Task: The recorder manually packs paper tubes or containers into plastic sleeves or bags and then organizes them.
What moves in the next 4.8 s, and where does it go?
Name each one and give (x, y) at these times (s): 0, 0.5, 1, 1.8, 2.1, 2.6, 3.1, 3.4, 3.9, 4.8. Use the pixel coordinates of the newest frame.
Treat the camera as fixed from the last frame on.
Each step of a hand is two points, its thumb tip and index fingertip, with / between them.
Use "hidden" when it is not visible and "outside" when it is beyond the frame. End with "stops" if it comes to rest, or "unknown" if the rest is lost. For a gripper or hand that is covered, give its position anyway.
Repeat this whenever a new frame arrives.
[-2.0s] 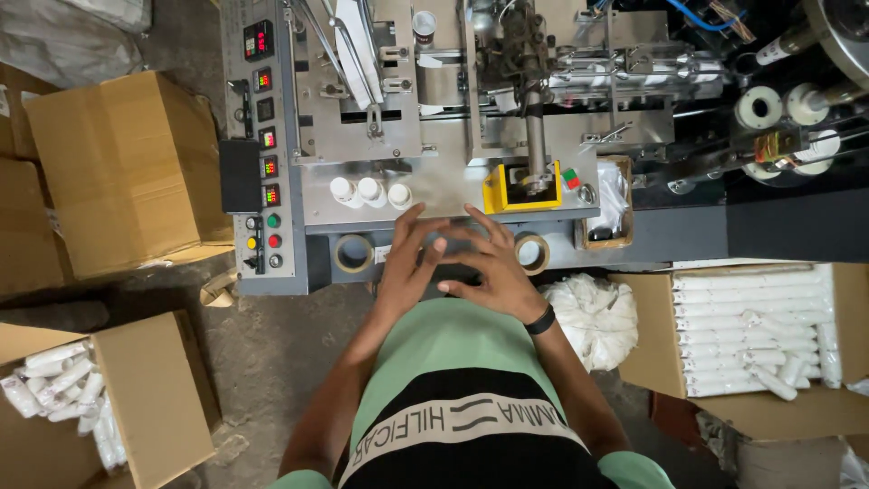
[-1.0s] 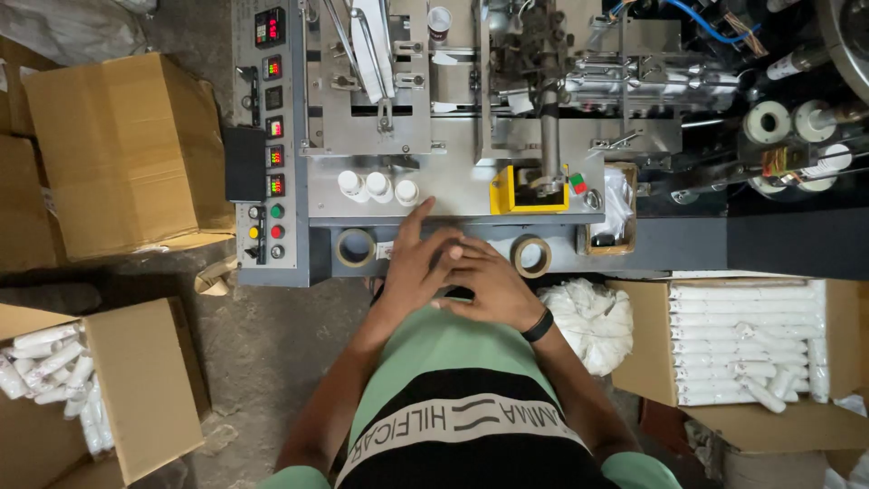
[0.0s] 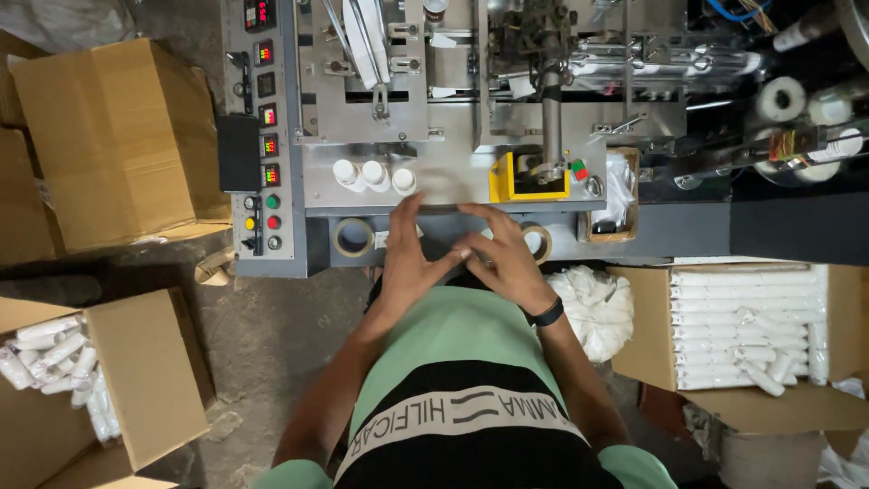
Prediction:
clear plastic sleeve: hidden hidden hidden hidden hidden hidden hidden hidden (618, 182) (604, 205)
short stack of white paper cups: (836, 144) (836, 144) (836, 144) (836, 144) (836, 144) (836, 144) (836, 144) (836, 144) (836, 144) (831, 126)
left hand: (464, 251)/(418, 194) (474, 269)/(472, 221) (477, 285)/(483, 252) (482, 288)/(479, 258) (479, 289)/(478, 261) (485, 263)/(481, 224) (508, 269)/(506, 228) (523, 272)/(517, 244) (570, 265)/(563, 238) (584, 182)/(573, 189)
right hand: (466, 259)/(461, 244) (498, 232)/(474, 215) (503, 232)/(480, 218) (484, 230)/(453, 207) (482, 235)/(452, 218) (484, 231)/(492, 179) (585, 205)/(595, 181) (628, 176)/(640, 167) (638, 181)/(638, 182) (816, 139)/outside

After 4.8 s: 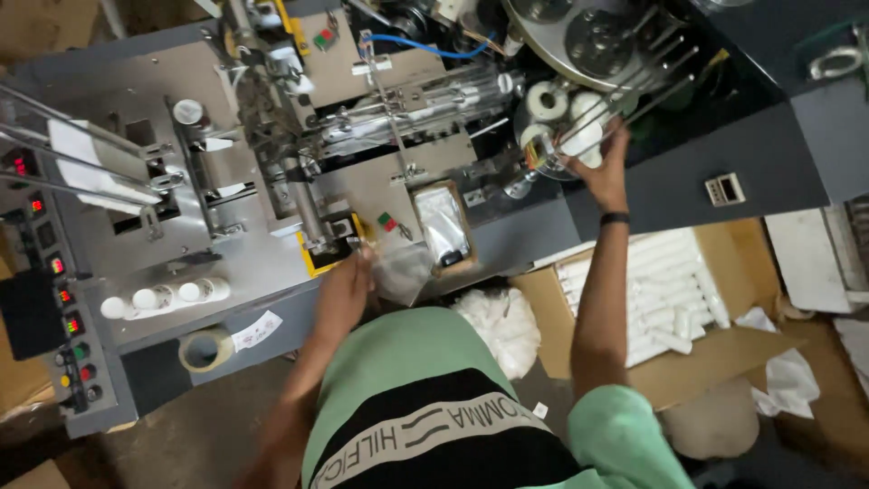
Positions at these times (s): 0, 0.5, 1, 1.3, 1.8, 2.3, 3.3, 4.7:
clear plastic sleeve: (401, 269) (344, 314) (267, 349) (194, 391) (183, 378) (182, 378) (227, 339) (180, 353)
short stack of white paper cups: (587, 130) (597, 128) (392, 236) (224, 324) (181, 349) (186, 338) (323, 302) hidden
left hand: (367, 257)/(370, 261) (329, 317)/(346, 294) (262, 333)/(269, 315) (176, 326)/(215, 311) (158, 354)/(180, 346) (159, 346)/(186, 334) (240, 344)/(232, 329) (167, 363)/(180, 348)
right hand: (579, 146)/(622, 113) (573, 148)/(581, 118) unknown

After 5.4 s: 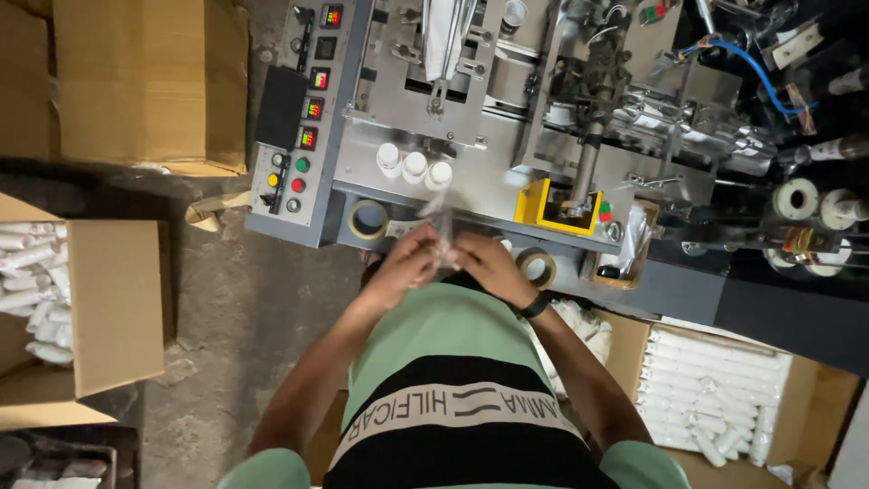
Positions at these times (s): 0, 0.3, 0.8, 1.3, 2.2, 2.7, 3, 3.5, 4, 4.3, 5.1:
stack of white paper cups: (439, 175) (439, 175) (445, 196) (545, 280) (709, 411) hidden hidden hidden hidden hidden hidden
clear plastic sleeve: (440, 228) (443, 206) (445, 200) (551, 271) (708, 411) hidden hidden hidden hidden hidden hidden
short stack of white paper cups: hidden hidden hidden hidden (868, 275) (868, 275) outside (704, 319) (495, 269) (491, 266) (484, 277)
left hand: (436, 245)/(436, 245) (437, 229)/(431, 220) (429, 233)/(431, 215) (544, 245)/(545, 237) (585, 337)/(583, 321) (591, 340)/(586, 321) (595, 337)/(587, 319) (631, 296)/(630, 300) (466, 329)/(454, 310) (436, 308)/(433, 282) (420, 277)/(391, 226)
right hand: (452, 257)/(453, 257) (450, 232)/(457, 215) (454, 221)/(456, 213) (571, 254)/(571, 243) (687, 388)/(706, 415) (799, 281)/(853, 281) (864, 280)/outside (647, 319)/(661, 290) (481, 273)/(489, 253) (482, 271)/(491, 252) (425, 286)/(420, 269)

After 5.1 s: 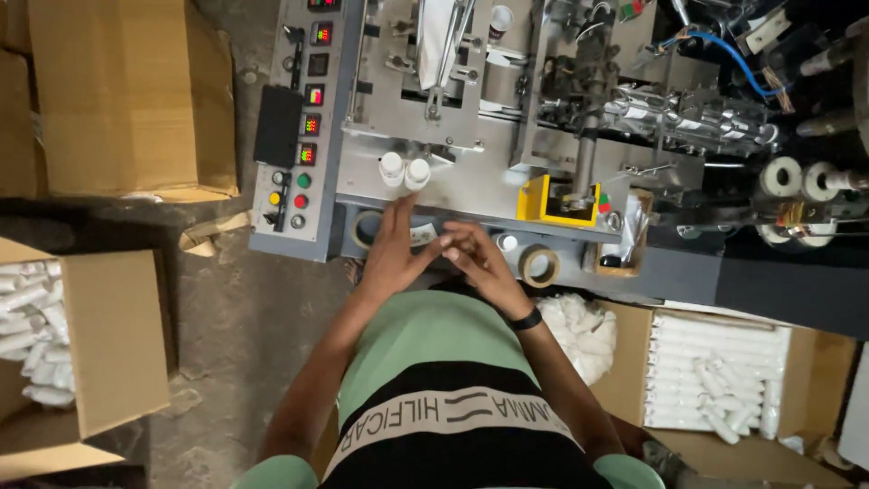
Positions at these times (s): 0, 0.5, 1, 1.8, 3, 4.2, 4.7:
left hand: (446, 243)/(411, 193) (454, 259)/(410, 193) (482, 284)/(468, 224) (487, 302)/(494, 269) (496, 307)/(488, 280) (482, 258)/(463, 221) (479, 258)/(463, 231)
right hand: (451, 253)/(444, 237) (456, 265)/(453, 257) (489, 252)/(487, 241) (486, 234)/(491, 238) (479, 235)/(475, 229) (467, 287)/(466, 262) (461, 309)/(457, 288)

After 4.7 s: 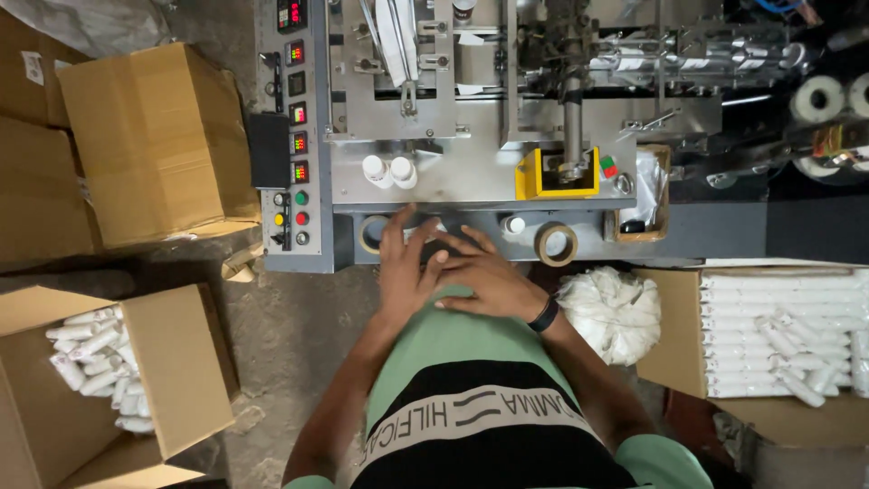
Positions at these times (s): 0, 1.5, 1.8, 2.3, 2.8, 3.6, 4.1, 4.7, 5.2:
left hand: (446, 251)/(432, 227) (450, 264)/(423, 216) (450, 273)/(417, 219) (457, 274)/(447, 240) (466, 288)/(468, 261) (473, 290)/(475, 267) (475, 288)/(474, 269) (476, 289)/(480, 263) (475, 271)/(468, 234)
right hand: (443, 305)/(438, 284) (443, 274)/(437, 260) (446, 284)/(441, 274) (446, 256)/(441, 238) (451, 245)/(444, 217) (457, 235)/(449, 219) (457, 236)/(455, 239) (452, 235)/(446, 229) (467, 240)/(469, 190)

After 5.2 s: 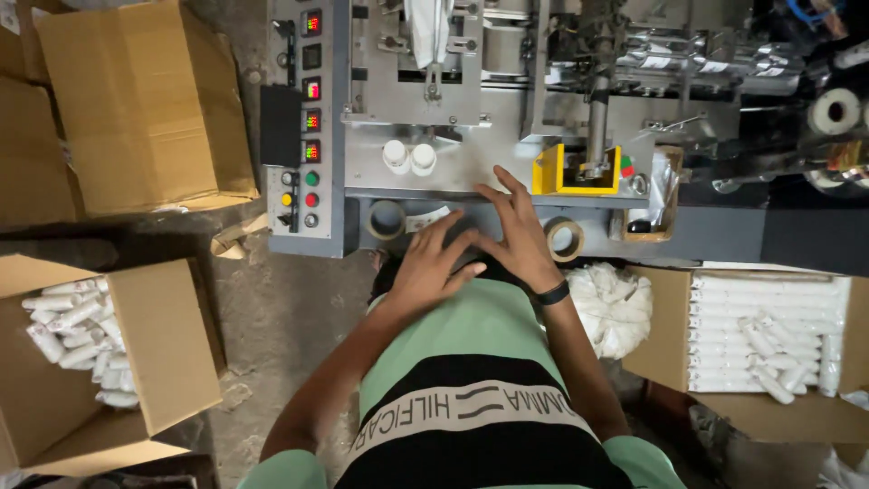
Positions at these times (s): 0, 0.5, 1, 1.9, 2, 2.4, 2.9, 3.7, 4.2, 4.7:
clear plastic sleeve: hidden hidden hidden (629, 182) (617, 184) (639, 178) (643, 192) (448, 237) (427, 236) (423, 218)
left hand: (480, 267)/(475, 229) (519, 261)/(506, 217) (593, 274)/(590, 235) (609, 278)/(597, 252) (609, 280)/(600, 254) (589, 286)/(584, 263) (557, 274)/(550, 250) (424, 213)/(422, 230) (416, 235)/(415, 233) (398, 231)/(397, 233)
right hand: (473, 234)/(479, 183) (501, 262)/(500, 226) (648, 226)/(647, 218) (637, 186)/(639, 185) (624, 188)/(630, 183) (631, 197)/(628, 190) (655, 193)/(663, 195) (509, 261)/(483, 259) (434, 239)/(431, 226) (421, 246)/(424, 249)

